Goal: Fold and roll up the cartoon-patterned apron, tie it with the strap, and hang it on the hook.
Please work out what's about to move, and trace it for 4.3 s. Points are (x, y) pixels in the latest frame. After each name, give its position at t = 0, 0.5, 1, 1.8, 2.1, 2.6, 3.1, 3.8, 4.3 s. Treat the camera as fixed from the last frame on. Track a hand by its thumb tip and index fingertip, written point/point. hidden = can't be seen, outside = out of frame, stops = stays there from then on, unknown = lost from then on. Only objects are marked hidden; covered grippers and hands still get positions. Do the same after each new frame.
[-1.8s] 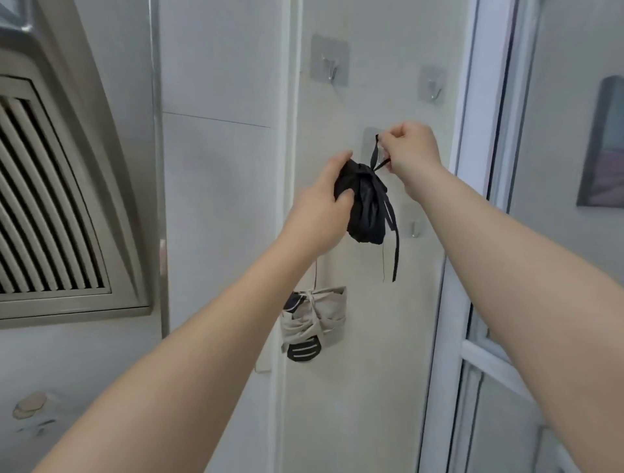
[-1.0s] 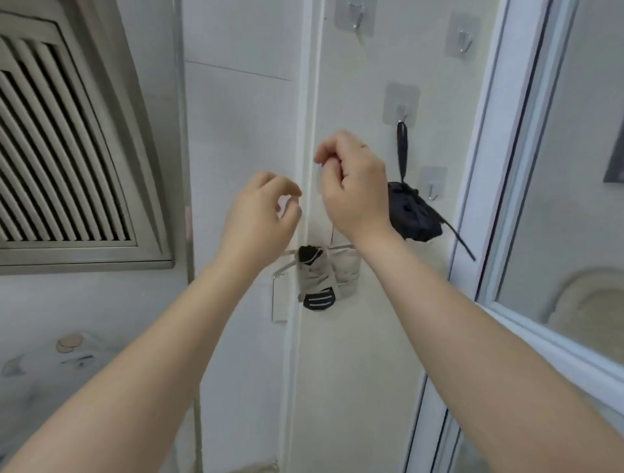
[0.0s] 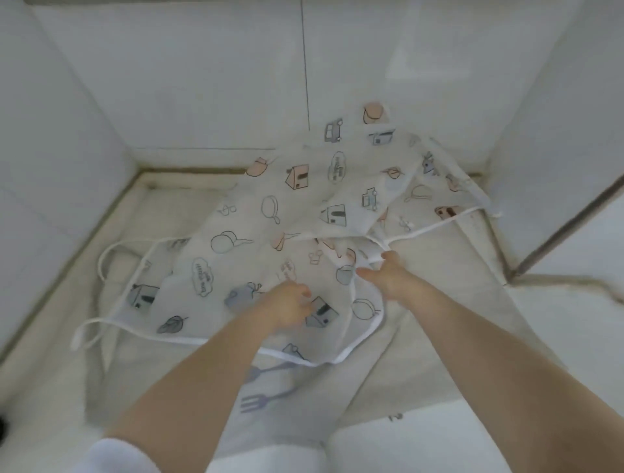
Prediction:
white cartoon-patterned apron: (293, 249) (275, 196) (219, 246) outside (85, 375) (259, 206) (248, 189) (218, 249) (252, 258)
left hand: (315, 304)/(310, 300) (311, 229)/(328, 218) (312, 112)/(327, 121) (215, 179)/(201, 198) (150, 138)/(137, 141) (332, 254)/(337, 231) (295, 272)/(296, 239) (283, 257)/(293, 226) (347, 306)/(327, 290)
right hand: (356, 271)/(379, 258) (351, 203)/(336, 203) (335, 148)/(350, 71) (353, 156)/(393, 165) (399, 87)/(411, 103) (404, 107)/(389, 94) (330, 256)/(330, 239) (401, 224)/(383, 210) (386, 266)/(354, 236)

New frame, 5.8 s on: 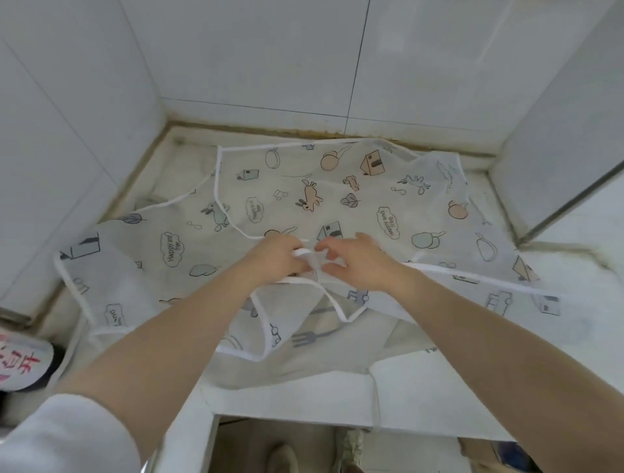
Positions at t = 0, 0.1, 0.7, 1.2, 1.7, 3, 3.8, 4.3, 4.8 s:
white cartoon-patterned apron: (317, 234) (313, 235) (304, 240) (302, 247) (320, 235) (354, 242) (360, 243) (374, 243) (345, 249)
left hand: (312, 265)/(303, 263) (307, 255)/(293, 247) (252, 301)/(250, 302) (285, 280)/(285, 286) (351, 270)/(345, 229) (421, 247)/(414, 256) (422, 246)/(413, 251) (424, 256)/(412, 254) (403, 252)/(396, 254)
right hand: (326, 260)/(317, 248) (323, 253)/(321, 253) (333, 252)/(333, 256) (352, 318)/(363, 312) (391, 244)/(382, 246) (535, 274)/(531, 272) (549, 258)/(549, 248) (570, 238)/(579, 235) (545, 284)/(531, 287)

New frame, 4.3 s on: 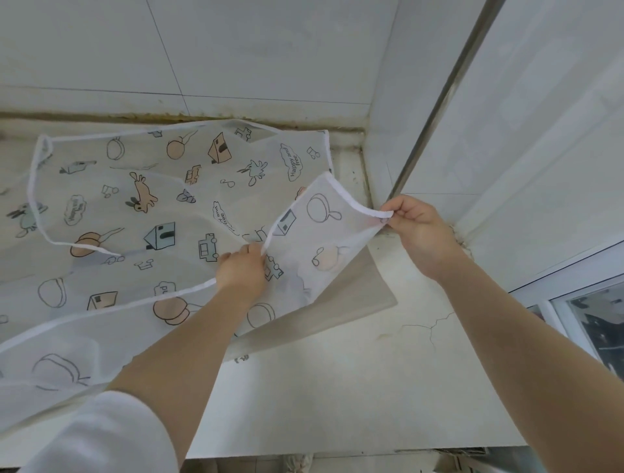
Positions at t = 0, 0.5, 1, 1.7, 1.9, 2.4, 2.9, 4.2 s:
white cartoon-patterned apron: (151, 247) (140, 254) (143, 255) (154, 251) (167, 253) (148, 262) (137, 253) (113, 250)
left hand: (256, 251)/(253, 249) (233, 248)/(232, 250) (318, 275)/(302, 246) (331, 305)/(318, 251) (325, 309)/(319, 261) (182, 306)/(191, 305) (55, 342)/(29, 284) outside
right hand: (383, 222)/(377, 219) (389, 271)/(377, 274) (367, 270)/(359, 271) (369, 264)/(382, 280) (396, 273)/(402, 279) (189, 302)/(180, 274) (196, 248)/(210, 249) (126, 272)/(149, 253)

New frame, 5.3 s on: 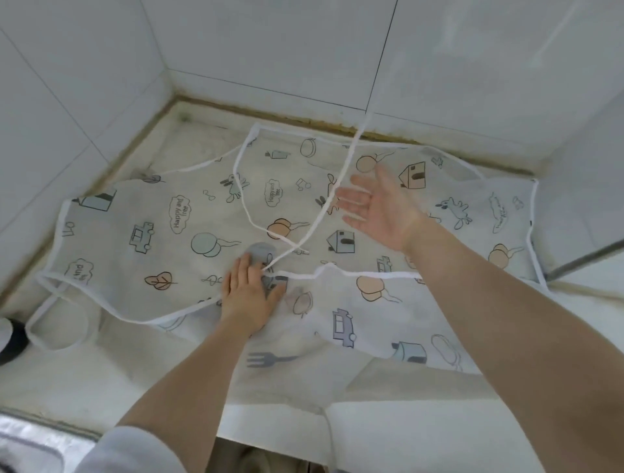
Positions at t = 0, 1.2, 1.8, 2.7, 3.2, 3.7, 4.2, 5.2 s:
white cartoon-patterned apron: (327, 252) (337, 261) (334, 256) (331, 232) (333, 254) (320, 248) (317, 248) (313, 246)
left hand: (282, 281)/(255, 257) (275, 232)/(261, 224) (272, 137)/(273, 126) (321, 159)/(313, 173) (286, 160)/(303, 191) (256, 171)/(252, 182) (296, 208)/(290, 193) (274, 216)/(268, 217)
right hand: (365, 168)/(340, 183) (366, 249)/(370, 240) (383, 156)/(378, 142) (322, 164)/(322, 114) (363, 180)/(342, 166) (368, 229)/(358, 225) (326, 221)/(312, 192) (340, 136)/(329, 116)

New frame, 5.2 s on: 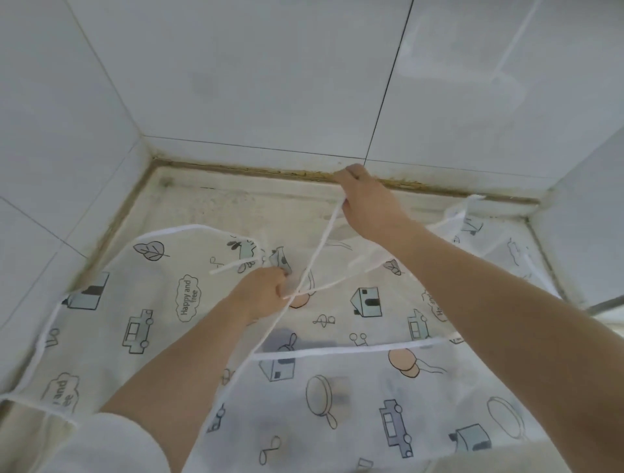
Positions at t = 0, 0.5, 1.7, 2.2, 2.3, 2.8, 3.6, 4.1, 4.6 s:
white cartoon-patterned apron: (336, 327) (345, 347) (330, 324) (332, 342) (328, 341) (334, 347) (351, 351) (343, 350) (332, 357)
left hand: (284, 290)/(279, 296) (339, 358)/(311, 277) (423, 354)/(416, 273) (404, 328)/(372, 264) (382, 316)/(385, 264) (403, 336)/(409, 289) (392, 248)/(387, 254) (406, 297)/(405, 270) (255, 283)/(253, 269)
right hand: (350, 201)/(333, 178) (396, 282)/(394, 244) (484, 262)/(487, 261) (538, 253)/(528, 243) (544, 260)/(528, 254) (537, 274)/(520, 254) (551, 251)/(551, 246) (445, 288)/(439, 258) (379, 292)/(363, 273)

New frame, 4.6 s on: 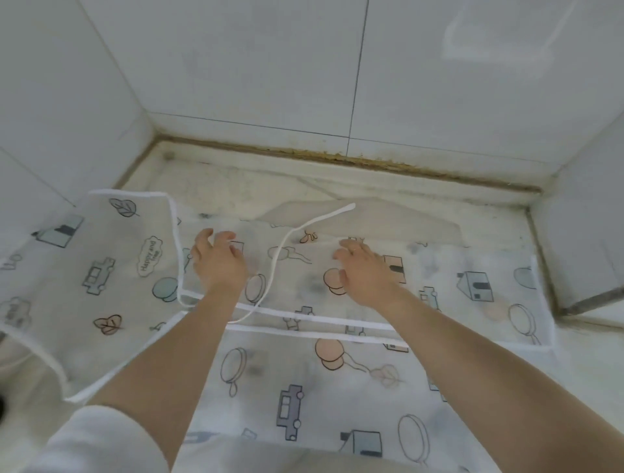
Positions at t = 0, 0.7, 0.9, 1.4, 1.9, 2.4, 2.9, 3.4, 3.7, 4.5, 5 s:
white cartoon-patterned apron: (293, 324) (291, 313) (289, 315) (281, 314) (272, 315) (276, 312) (281, 311) stops
left hand: (227, 248)/(228, 236) (206, 226)/(218, 230) (226, 232)/(228, 239) (232, 231)/(235, 235) (238, 243)/(241, 251) (242, 247)/(234, 256) (227, 274)/(209, 251) (250, 266)/(248, 275) (259, 286)/(250, 286) (247, 268)/(247, 261) (259, 275)/(246, 277)
right hand: (345, 268)/(334, 249) (303, 250)/(318, 224) (307, 248)/(316, 228) (230, 295)/(228, 278) (239, 246)/(250, 249) (240, 244)/(245, 242) (305, 174)/(306, 180) (293, 251)/(301, 239) (276, 240)/(267, 230) (287, 317)/(302, 305) (292, 334)/(301, 321)

